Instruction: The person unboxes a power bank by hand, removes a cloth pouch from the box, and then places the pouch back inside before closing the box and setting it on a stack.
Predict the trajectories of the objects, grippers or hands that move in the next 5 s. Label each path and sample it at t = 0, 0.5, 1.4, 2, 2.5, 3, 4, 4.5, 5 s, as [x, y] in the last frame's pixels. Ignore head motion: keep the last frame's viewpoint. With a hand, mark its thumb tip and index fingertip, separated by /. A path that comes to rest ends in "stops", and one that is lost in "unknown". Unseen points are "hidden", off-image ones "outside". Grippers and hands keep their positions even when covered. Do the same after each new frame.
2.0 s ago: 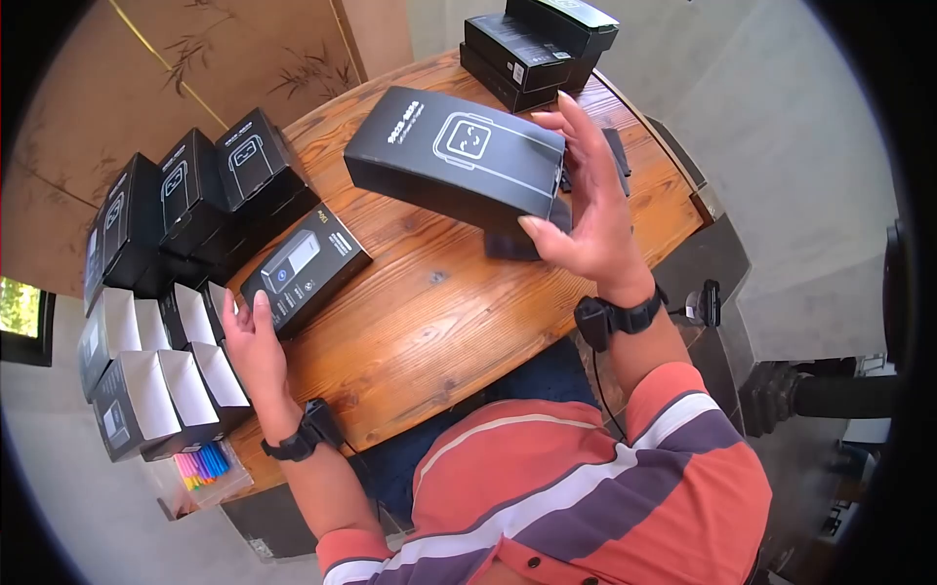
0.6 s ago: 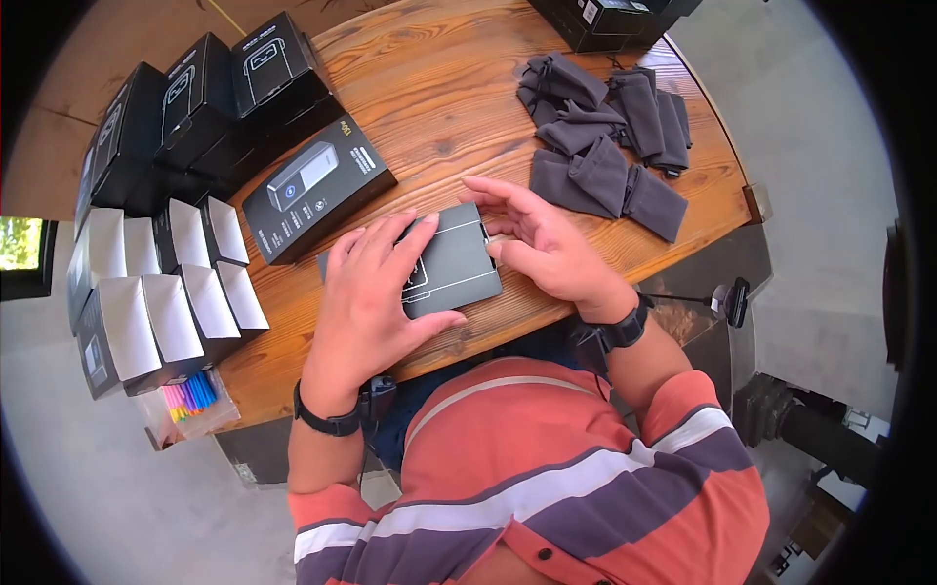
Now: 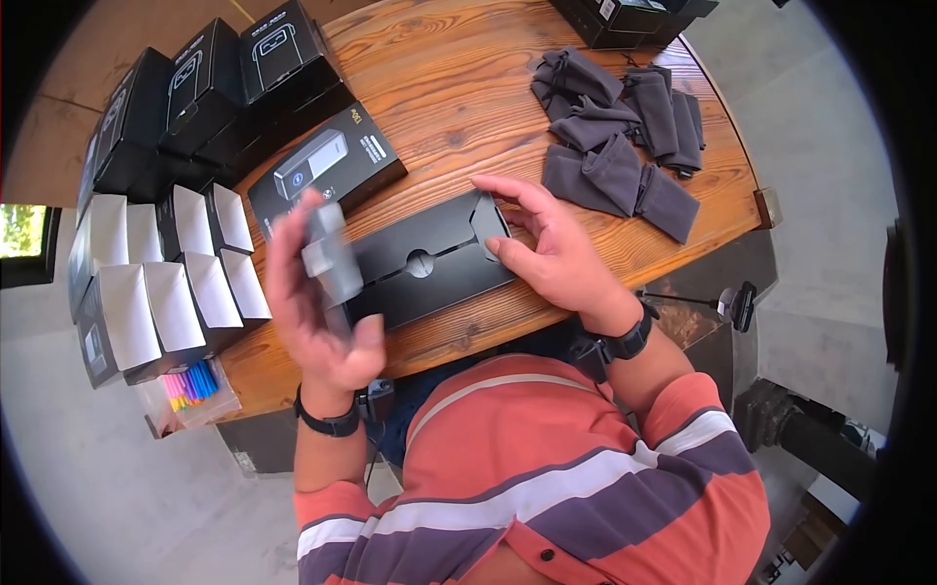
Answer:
black box with robot face drawing: [420, 268] [418, 267] [430, 269] [426, 279] [426, 281] [402, 276] [423, 279] stops
gray cloth pouch: [668, 203] [668, 203] [668, 203] [665, 202] [579, 251] [394, 261] [398, 271] [397, 268] [412, 268]
left hand: [378, 314]/[280, 220] [339, 311]/[284, 260] [356, 308]/[324, 277] [352, 304]/[331, 277] [355, 305]/[341, 283] [348, 304]/[349, 294] [353, 302]/[340, 281] stops
right hand: [495, 241]/[476, 182] [498, 251]/[472, 205] [497, 314]/[477, 181] [666, 224]/[668, 200] [622, 286]/[602, 252] [431, 265]/[401, 262] [416, 353]/[392, 294] [392, 351]/[382, 295] [516, 221]/[506, 208]

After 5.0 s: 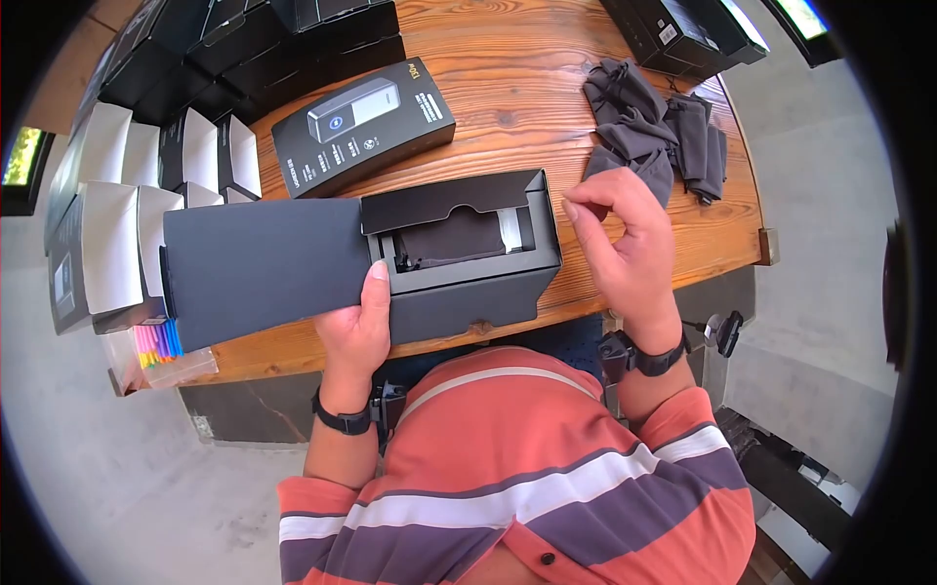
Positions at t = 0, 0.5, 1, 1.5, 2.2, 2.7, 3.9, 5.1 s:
black box with robot face drawing: [460, 252] [461, 251] [458, 234] [469, 225] [471, 228] [467, 230] [555, 128] hidden
black printed power bank sleeve: [363, 126] [363, 126] [363, 126] [363, 126] [363, 126] [363, 126] [347, 131] [511, 124]
left hand: [376, 269]/[365, 244] [344, 286]/[330, 243] [333, 288]/[321, 238] [413, 309]/[381, 227] [412, 277]/[380, 225] [411, 274]/[382, 225] [255, 186]/[265, 179] [350, 202]/[343, 155]
right hand: [577, 210]/[573, 194] [548, 323]/[543, 231] [513, 258]/[508, 199] [552, 232]/[549, 172] [557, 228]/[558, 197] [528, 285]/[541, 217] [608, 198]/[634, 131] [604, 219]/[628, 101]

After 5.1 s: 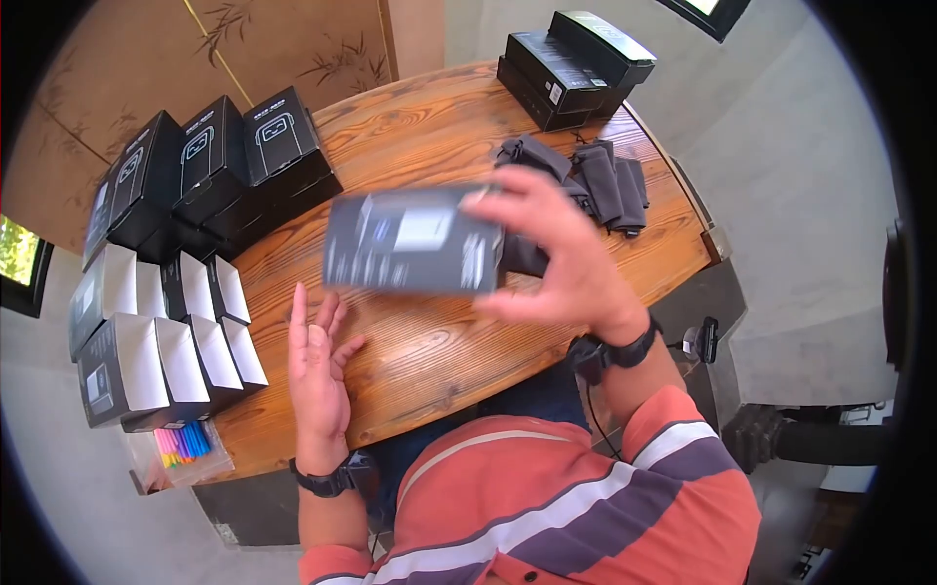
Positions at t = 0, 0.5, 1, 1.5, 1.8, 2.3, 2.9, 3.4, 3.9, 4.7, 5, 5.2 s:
black printed power bank sleeve: [413, 241] [557, 49] stops
black box with robot face drawing: [603, 44] [603, 44] [614, 38] [609, 38] [621, 37] [512, 92] [333, 306] [354, 310] [363, 325] [370, 273] [372, 272] [389, 287]
black printed power bank sleeve: [116, 370] [116, 370] [116, 370] [116, 370] [116, 370] [116, 370] [116, 370] [116, 370] [116, 370] [122, 366] [88, 385] [165, 345]
left hand: [311, 324]/[304, 287] [317, 332]/[312, 307] [318, 334]/[313, 310] [322, 335]/[318, 311] [323, 336]/[318, 313] [311, 323]/[313, 294] [272, 336]/[278, 297] [307, 348]/[267, 294] [318, 340]/[279, 296] [87, 412]/[96, 410] [71, 473]/[68, 442] [95, 429]/[105, 393]
right hand: [488, 298]/[475, 204] [565, 73]/[612, 61] [626, 46]/[652, 46] [621, 63]/[642, 51] [629, 63]/[654, 55] [589, 178]/[612, 105] [407, 327]/[378, 253] [425, 281]/[423, 250] [421, 290]/[398, 225] [438, 239]/[415, 206] [445, 233]/[411, 207] [462, 224]/[415, 204]

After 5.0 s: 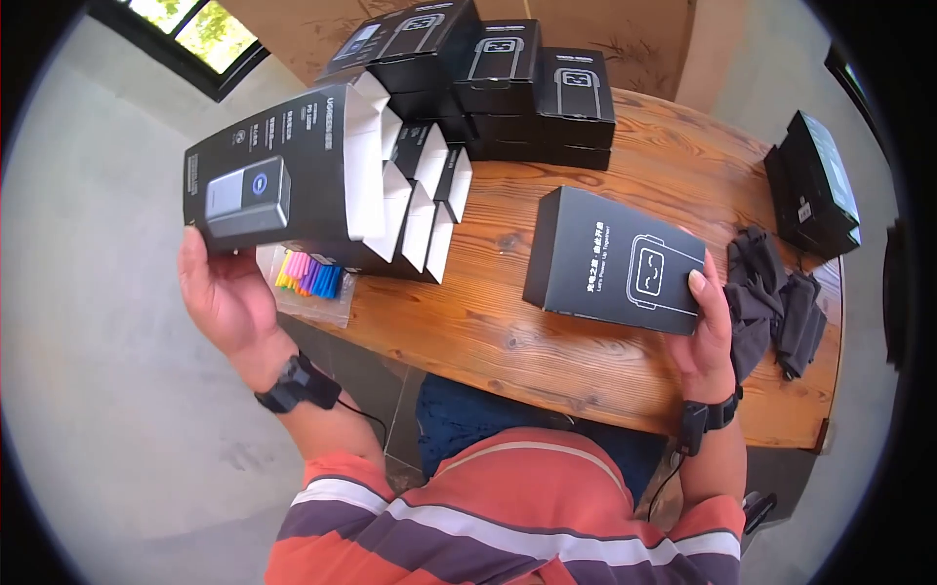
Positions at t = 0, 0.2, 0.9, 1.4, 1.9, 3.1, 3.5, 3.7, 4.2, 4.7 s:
black box with robot face drawing: [618, 260] [628, 283] [678, 256] [684, 273] hidden hidden hidden hidden hidden hidden
black printed power bank sleeve: [278, 173] [413, 191] [528, 195] [516, 220] [599, 265] [853, 193] stops
left hand: [186, 234]/[207, 207] [265, 214]/[303, 190] [425, 205]/[436, 191] [464, 218]/[445, 165] [558, 267]/[526, 204] [532, 250]/[536, 240] [536, 249]/[539, 241] [567, 233]/[562, 224] [574, 208]/[580, 215] [581, 207]/[582, 217]
right hand: [697, 273]/[675, 230] [714, 277]/[683, 231] [734, 263]/[718, 229] [737, 272]/[719, 225] [669, 280]/[671, 233] [881, 239]/[869, 242] unknown

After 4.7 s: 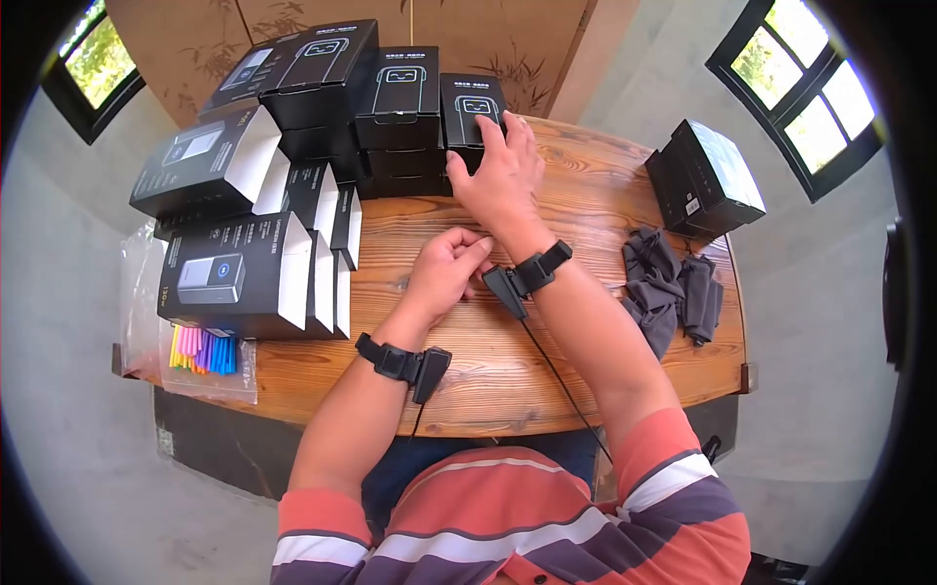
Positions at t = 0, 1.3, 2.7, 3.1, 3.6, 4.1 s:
black box with robot face drawing: [474, 114] [538, 282] [521, 258] [532, 290] [530, 292] [520, 286]
left hand: [489, 239]/[488, 248] [495, 266]/[493, 226] [481, 247]/[466, 225] [545, 335]/[550, 259] [528, 277]/[502, 181] [468, 278]/[449, 206]
right hand: [455, 160]/[486, 119] [599, 351]/[604, 266] [578, 316]/[589, 227] [580, 335]/[596, 232] [584, 329]/[603, 235] [581, 292]/[579, 254]

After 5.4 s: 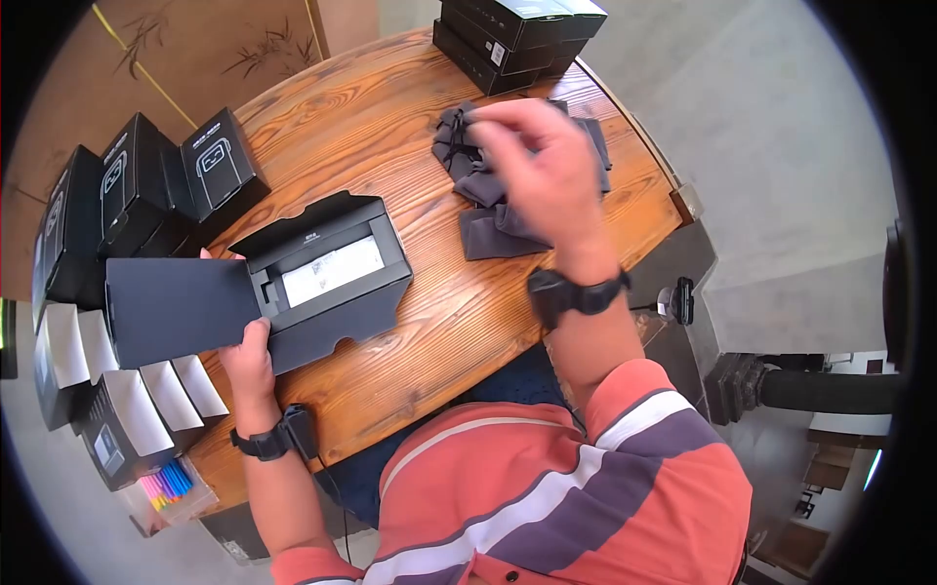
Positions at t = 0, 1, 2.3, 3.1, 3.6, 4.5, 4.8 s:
black box with robot face drawing: [329, 275] [323, 278] [318, 275] [319, 269] [337, 257] stops
gray cloth pouch: hidden [557, 104] [318, 271] hidden hidden hidden hidden
left hand: [257, 322]/[206, 256] [255, 320]/[214, 258] [262, 314]/[231, 257] [213, 307]/[199, 260] [295, 310]/[261, 255] [318, 316]/[266, 252] [315, 315]/[265, 253]
right hand: [483, 133]/[482, 121] [552, 125]/[563, 107] [344, 206]/[332, 169] [378, 280]/[347, 229] [405, 218]/[404, 211] [392, 216]/[398, 213] [395, 215]/[398, 212]

